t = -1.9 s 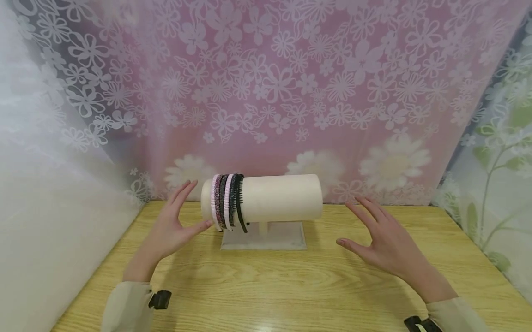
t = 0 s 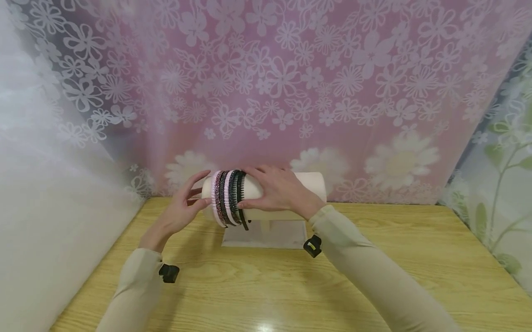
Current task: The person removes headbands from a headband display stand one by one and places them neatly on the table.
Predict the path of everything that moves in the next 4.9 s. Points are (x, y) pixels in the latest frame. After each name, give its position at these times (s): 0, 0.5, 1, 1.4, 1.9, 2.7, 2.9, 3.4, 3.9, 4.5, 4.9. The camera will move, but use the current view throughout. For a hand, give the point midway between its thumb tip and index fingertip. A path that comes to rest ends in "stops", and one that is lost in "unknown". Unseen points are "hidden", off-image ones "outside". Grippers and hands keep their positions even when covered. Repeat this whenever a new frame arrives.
black toothed headband: (239, 196) (242, 197) (244, 197) (244, 197) (248, 197) (255, 198) (257, 198) (265, 198) (273, 197) (281, 197) (287, 197)
right hand: (246, 186) (248, 189) (249, 190) (249, 191) (251, 191) (258, 193) (261, 193) (267, 193) (275, 193) (283, 194) (289, 194)

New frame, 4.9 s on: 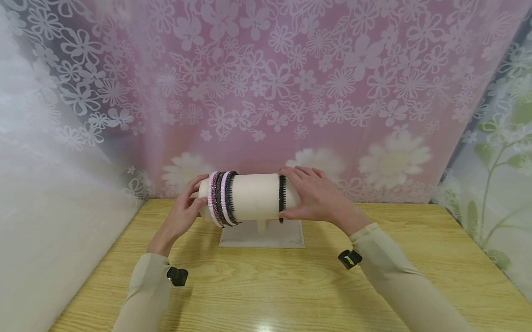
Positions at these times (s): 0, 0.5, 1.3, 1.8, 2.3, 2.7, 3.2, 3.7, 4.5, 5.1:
black toothed headband: (282, 196) (287, 196) (296, 195) (299, 195) (302, 195) (306, 194) (310, 194) (314, 194) (317, 192) (317, 189)
right hand: (284, 193) (290, 193) (298, 193) (301, 192) (304, 193) (308, 193) (311, 193) (315, 193) (322, 197) (325, 198)

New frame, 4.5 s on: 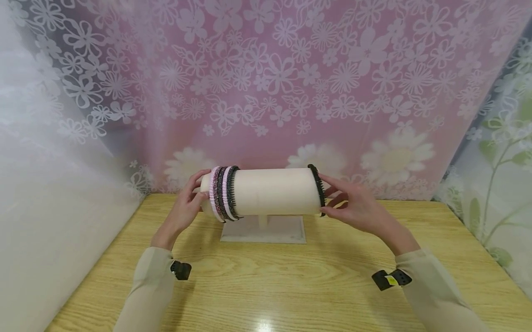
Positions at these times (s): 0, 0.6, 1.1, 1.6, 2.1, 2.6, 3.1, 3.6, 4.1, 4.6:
black toothed headband: (319, 188) (320, 185) (330, 185) (349, 190) (363, 197) (371, 204) (382, 211) (395, 216) (410, 222) (417, 223)
right hand: (324, 193) (328, 194) (341, 197) (360, 205) (372, 212) (381, 219) (392, 226) (406, 234) (422, 239) (431, 238)

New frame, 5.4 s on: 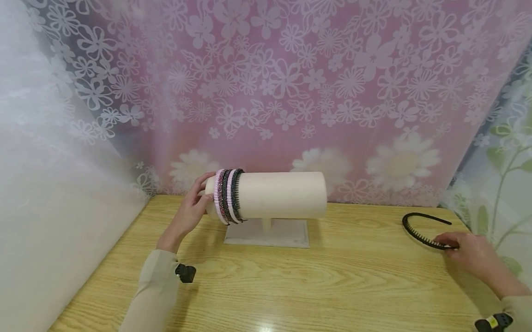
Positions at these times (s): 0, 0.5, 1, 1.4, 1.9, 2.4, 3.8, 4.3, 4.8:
black toothed headband: (427, 231) (429, 231) (432, 229) (434, 229) (439, 230) stops
right hand: (444, 244) (446, 244) (450, 244) (453, 243) (435, 236) (409, 223) (344, 192) (326, 188) (309, 186)

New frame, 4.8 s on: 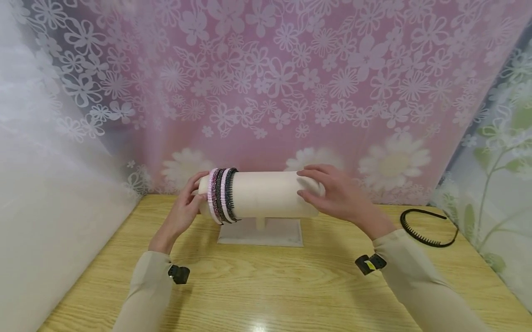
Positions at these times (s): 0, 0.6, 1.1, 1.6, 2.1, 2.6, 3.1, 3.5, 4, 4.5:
right hand: (304, 185) (293, 184) (284, 181) (277, 182) (267, 181) (256, 182) (244, 181) (237, 180) stops

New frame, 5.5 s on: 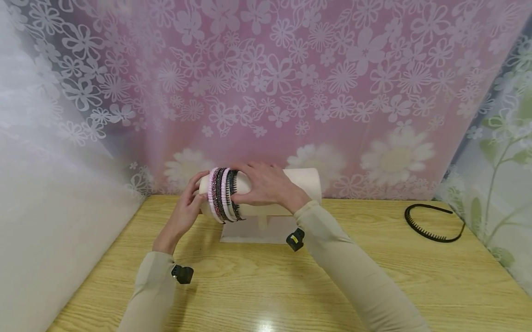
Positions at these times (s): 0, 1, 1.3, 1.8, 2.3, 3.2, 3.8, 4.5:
dark speckled toothed headband: (234, 193) (235, 193) (238, 193) (242, 193) (247, 194) (255, 193) (261, 193) (268, 193)
right hand: (237, 182) (238, 184) (240, 184) (245, 183) (250, 183) (258, 183) (264, 183) (270, 183)

